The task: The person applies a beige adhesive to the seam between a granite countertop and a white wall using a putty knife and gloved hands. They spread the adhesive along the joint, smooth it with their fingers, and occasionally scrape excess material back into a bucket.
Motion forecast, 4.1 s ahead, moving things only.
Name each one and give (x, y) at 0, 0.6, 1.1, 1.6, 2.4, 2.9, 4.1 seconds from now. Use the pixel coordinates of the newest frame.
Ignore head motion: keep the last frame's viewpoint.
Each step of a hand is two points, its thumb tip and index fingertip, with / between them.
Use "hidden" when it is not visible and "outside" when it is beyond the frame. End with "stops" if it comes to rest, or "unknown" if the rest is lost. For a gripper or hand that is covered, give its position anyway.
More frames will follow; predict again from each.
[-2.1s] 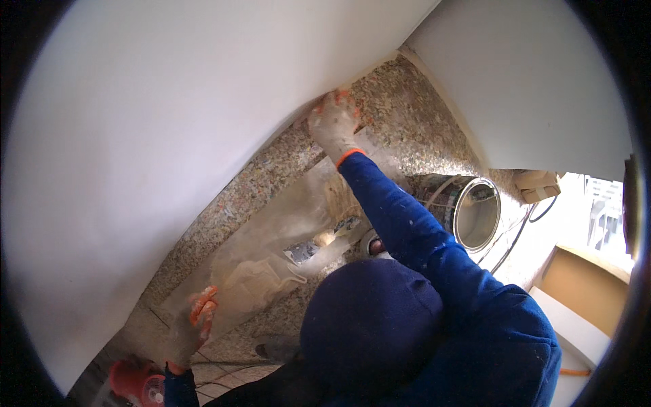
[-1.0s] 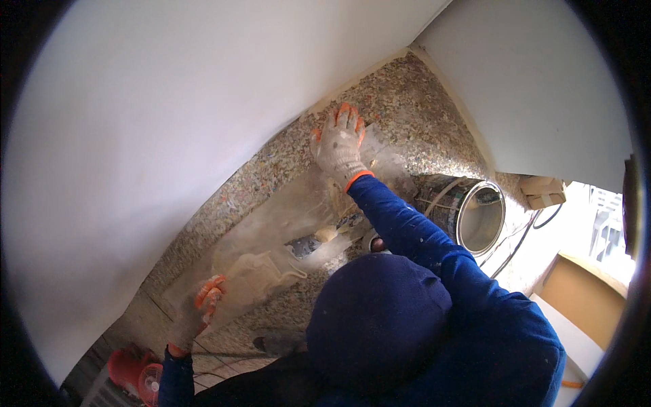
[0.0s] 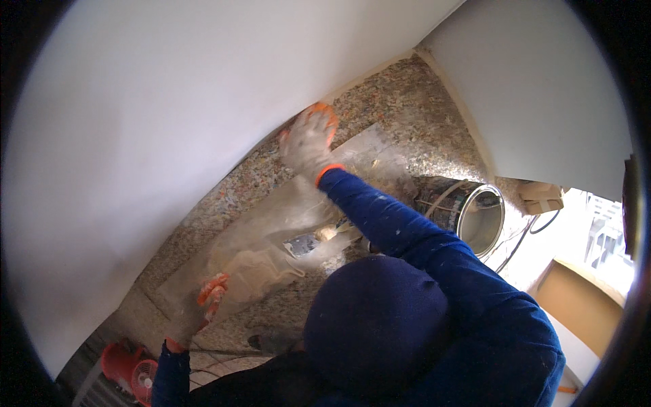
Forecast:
left hand: (217, 294)/(225, 279) (216, 293)/(221, 279) (215, 291)/(221, 278) (216, 294)/(223, 279) (212, 302)/(217, 284) (209, 305)/(210, 283) (209, 304)/(215, 287)
right hand: (292, 128)/(318, 103) (289, 142)/(312, 115) (325, 113)/(347, 93) (320, 116)/(336, 94) (362, 77)/(385, 65) (399, 65)/(416, 53) (388, 69)/(404, 57)

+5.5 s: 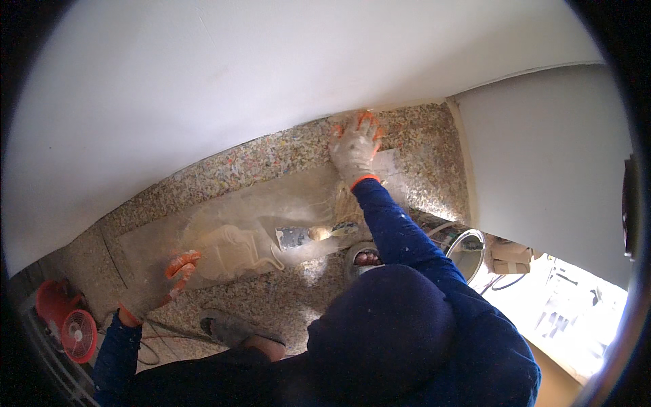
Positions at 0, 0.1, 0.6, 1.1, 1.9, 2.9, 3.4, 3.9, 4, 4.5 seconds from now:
left hand: (178, 264)/(193, 253) (186, 270)/(197, 254) (193, 275)/(201, 254) (191, 266)/(201, 255) (183, 265)/(193, 253) (187, 268)/(197, 255) (192, 270)/(201, 254) (191, 268)/(202, 255) stops
right hand: (339, 127)/(362, 114) (330, 129)/(355, 114) (313, 135)/(343, 117) (298, 141)/(329, 118) (331, 121)/(362, 109) (325, 121)/(355, 108) (288, 142)/(319, 120) (277, 152)/(306, 124) (280, 155)/(310, 126) (291, 156)/(317, 128)

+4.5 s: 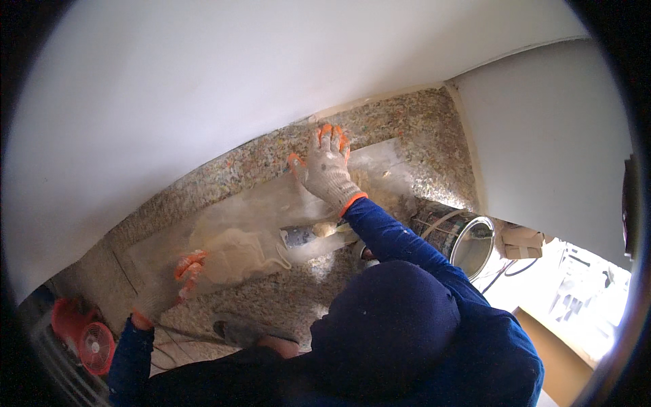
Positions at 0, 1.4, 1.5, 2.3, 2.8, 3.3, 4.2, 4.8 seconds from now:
left hand: (194, 274)/(202, 258) (168, 242)/(193, 222) (171, 221)/(199, 213) (242, 281)/(232, 235) (253, 276)/(244, 230) (250, 273)/(234, 225) (247, 259)/(246, 228) (220, 240)/(217, 218)
right hand: (290, 154)/(314, 123) (301, 114)/(272, 153) (307, 122)/(282, 159) (445, 258)/(442, 253) (480, 233)/(476, 219) (268, 254)/(246, 222) (250, 246)/(234, 239) (265, 229)/(255, 223)

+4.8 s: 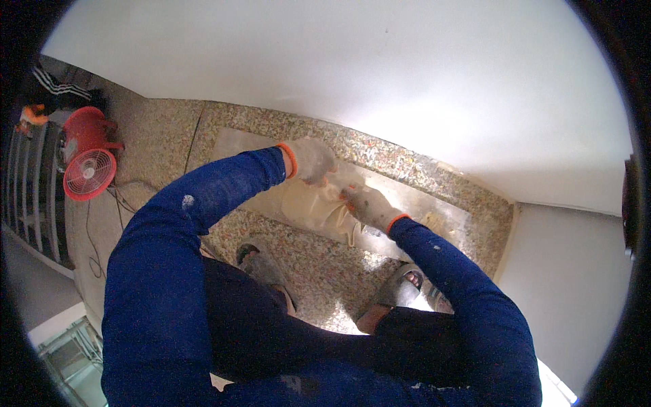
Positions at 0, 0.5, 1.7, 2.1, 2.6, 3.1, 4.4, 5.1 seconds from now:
strip of beige putty: (334, 183) (344, 174) (339, 189) (331, 161) (350, 145) (336, 141) (338, 149) (367, 150)
left hand: (319, 186)/(325, 170) (326, 179)/(326, 167) (341, 188)/(357, 180) (332, 176)/(349, 156) (356, 130)/(367, 147) (346, 139)/(363, 146) (332, 139)/(340, 143) (365, 147)/(364, 153)
right hand: (352, 207)/(346, 197) (355, 203)/(349, 196) (350, 180)/(354, 157) (350, 182)/(340, 188) (348, 151)/(346, 137) (343, 137)/(343, 127) (355, 149)/(348, 142) (376, 150)/(368, 145)

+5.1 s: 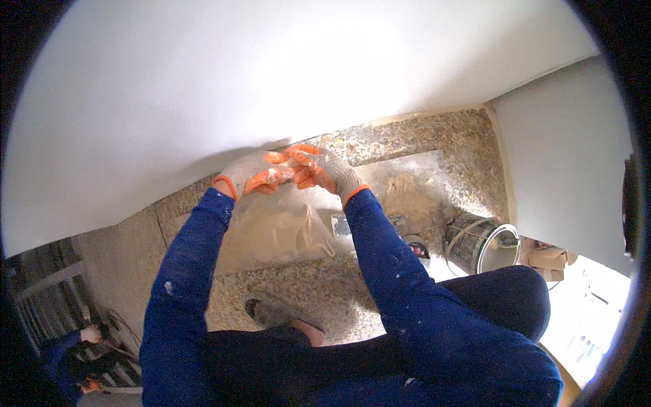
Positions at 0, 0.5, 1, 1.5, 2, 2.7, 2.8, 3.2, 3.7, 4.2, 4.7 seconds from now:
strip of beige putty: (289, 164) (340, 144) (356, 129) (355, 129) (353, 127) (338, 132) (335, 132) (328, 133) (321, 134) (314, 137) (307, 140)
left hand: (283, 164)/(289, 167) (336, 144)/(338, 144) (347, 135)/(348, 135) (340, 132)/(339, 135) (334, 130)/(335, 132) (319, 134)/(321, 136) (314, 135)/(318, 137) (308, 135)/(315, 139) (300, 139)/(306, 142) (304, 148)/(308, 148) (295, 151)/(299, 151)
right hand: (296, 158)/(290, 157) (350, 143)/(347, 138) (368, 129)/(371, 130) (374, 125)/(376, 129) (365, 135)/(379, 129) (337, 148)/(359, 129) (335, 151)/(357, 133) (327, 148)/(349, 131) (326, 148)/(341, 134) (316, 152)/(331, 137) (312, 154)/(327, 136)

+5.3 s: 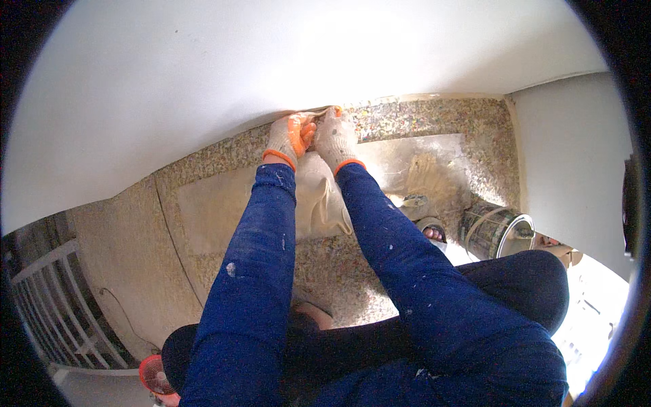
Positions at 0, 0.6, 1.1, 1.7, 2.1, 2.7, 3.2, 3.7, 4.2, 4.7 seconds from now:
strip of beige putty: (318, 111) (308, 113) (305, 115) (296, 118) (291, 119) (284, 120) (271, 123) (268, 124) (258, 128) (254, 130)
left hand: (299, 113)/(305, 115) (302, 120)/(305, 120) (292, 115)/(297, 118) (288, 123)/(292, 127) (280, 119)/(281, 121) (263, 123)/(271, 125) (258, 124)/(265, 125) (251, 128)/(257, 126) (249, 133)/(251, 130) (241, 135)/(244, 134)
right hand: (320, 126)/(334, 114) (318, 128)/(323, 118) (306, 133)/(321, 114) (299, 131)/(309, 120) (296, 134)/(308, 123) (291, 135)/(298, 123) (284, 140)/(289, 127) (275, 143)/(283, 127) (262, 147)/(273, 130) (260, 149)/(269, 131)

